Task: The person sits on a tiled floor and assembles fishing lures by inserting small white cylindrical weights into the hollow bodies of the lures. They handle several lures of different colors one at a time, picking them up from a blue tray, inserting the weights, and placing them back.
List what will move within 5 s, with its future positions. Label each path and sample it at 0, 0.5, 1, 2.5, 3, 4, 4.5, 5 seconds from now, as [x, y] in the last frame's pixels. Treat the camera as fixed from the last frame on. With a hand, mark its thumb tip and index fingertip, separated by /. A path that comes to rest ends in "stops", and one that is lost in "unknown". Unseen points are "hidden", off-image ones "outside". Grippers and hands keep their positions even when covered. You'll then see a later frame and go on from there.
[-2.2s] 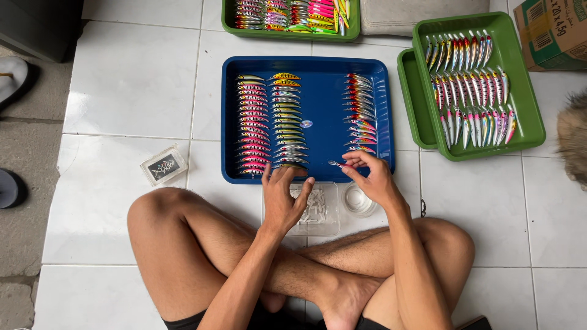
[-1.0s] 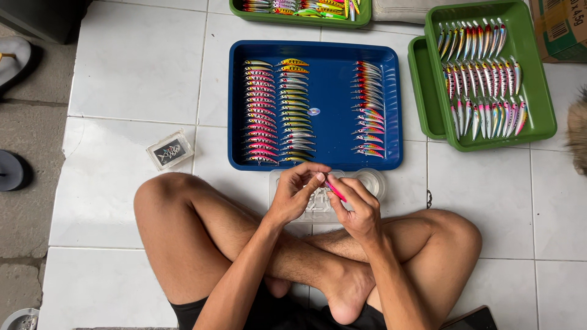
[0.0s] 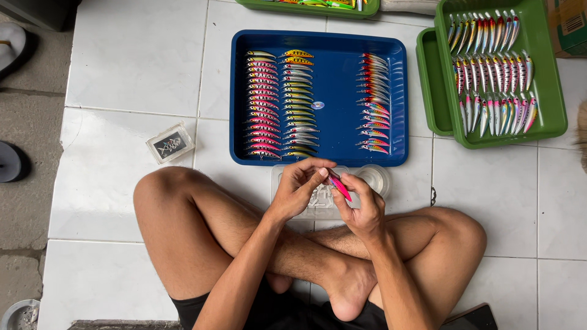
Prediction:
pink rainbow fishing lure: [338, 185] [340, 190] [340, 185] [335, 191] [334, 192] [334, 189] [341, 157] [341, 152]
left hand: [326, 170]/[333, 164] [326, 171]/[335, 164] [328, 170]/[337, 164] [325, 168]/[331, 167] [327, 169]/[333, 169] [325, 167]/[332, 168] [313, 154]/[318, 143] [292, 141]/[304, 144]
right hand: [335, 189]/[344, 174] [332, 188]/[332, 180] [387, 181]/[373, 171] [346, 218]/[332, 186] [347, 208]/[328, 177] [350, 214]/[332, 175] [337, 160]/[338, 145] [343, 152]/[333, 139]

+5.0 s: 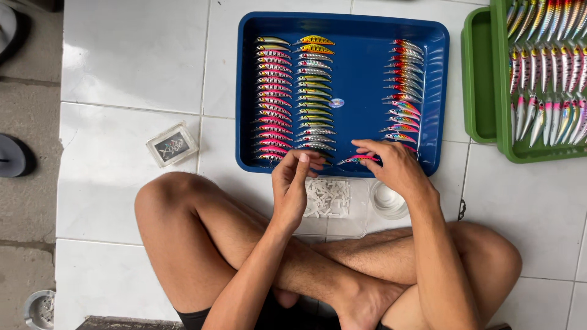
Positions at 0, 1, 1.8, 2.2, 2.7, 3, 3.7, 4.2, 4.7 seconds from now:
pink rainbow fishing lure: [405, 148] [398, 153] [350, 211] [344, 213] [339, 211] [341, 215] [336, 211] [336, 217] [334, 217]
left hand: [304, 153]/[319, 155] [305, 154]/[317, 158] [346, 191]/[351, 184] [340, 188]/[346, 183] [334, 187]/[341, 182] [338, 192]/[348, 188] [335, 186]/[342, 180] stops
right hand: [364, 161]/[352, 145] [406, 162]/[405, 151] [350, 216]/[355, 206] [345, 218]/[342, 207] [356, 211]/[348, 207] [359, 203]/[365, 193] [356, 206]/[356, 190] [337, 227]/[329, 193] [349, 245]/[331, 211]

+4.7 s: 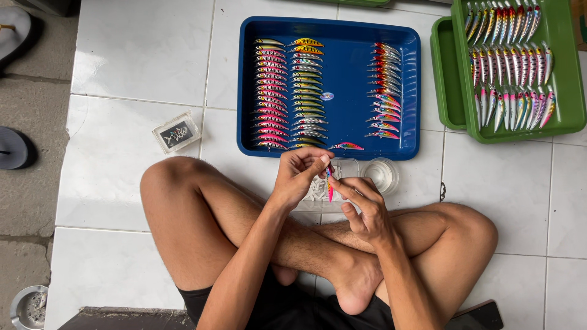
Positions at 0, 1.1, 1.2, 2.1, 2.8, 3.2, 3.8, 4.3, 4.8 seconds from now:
pink rainbow fishing lure: [330, 184] [335, 190] [335, 192] [343, 185] [354, 133] [349, 136] stops
left hand: [329, 158]/[332, 154] [333, 162]/[338, 159] [334, 165]/[338, 161] [334, 163]/[341, 156] [316, 136]/[322, 138] [321, 137]/[327, 141] [322, 138]/[328, 142] [321, 138]/[327, 142] [330, 145]/[332, 141]
right hand: [344, 204]/[328, 178] [354, 222]/[332, 176] [355, 214]/[329, 173] [352, 207]/[373, 165] [355, 131]/[354, 125] [352, 132]/[350, 128] [354, 137]/[349, 132] [387, 139]/[386, 129] [375, 147]/[380, 140]

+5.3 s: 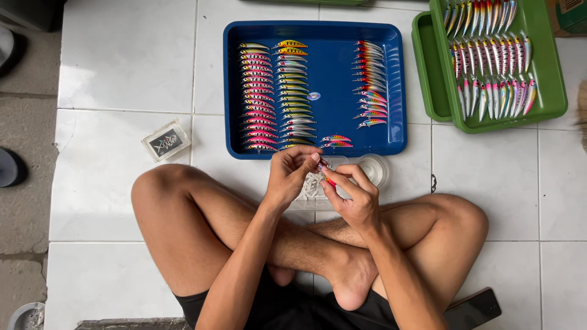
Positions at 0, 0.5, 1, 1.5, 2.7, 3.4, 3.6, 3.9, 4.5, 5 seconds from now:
right hand: [324, 178]/[323, 168] [347, 174]/[337, 164] [328, 180]/[321, 176] [316, 183]/[315, 163] [323, 181]/[328, 160] [320, 179]/[316, 168] [323, 181]/[326, 165] [321, 177]/[316, 168] [325, 175]/[317, 165] [327, 173]/[318, 165]

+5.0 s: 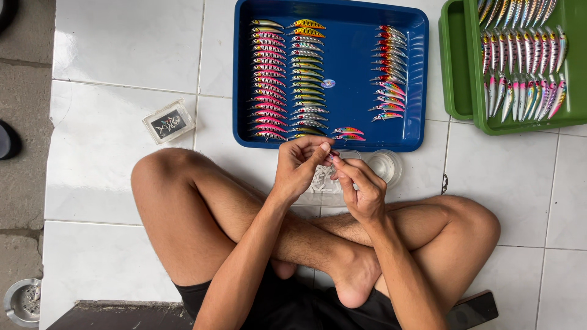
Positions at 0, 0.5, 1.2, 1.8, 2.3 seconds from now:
pink rainbow fishing lure: [337, 161] [345, 166] [340, 160] [342, 162] [345, 172]
left hand: [329, 144]/[333, 140] [329, 144]/[334, 139] [336, 150]/[340, 141] [334, 150]/[338, 141] [340, 153]/[347, 146]
right hand: [340, 169]/[332, 159] [346, 170]/[341, 159] [342, 168]/[337, 160] [342, 174]/[338, 153] [357, 174]/[355, 152]

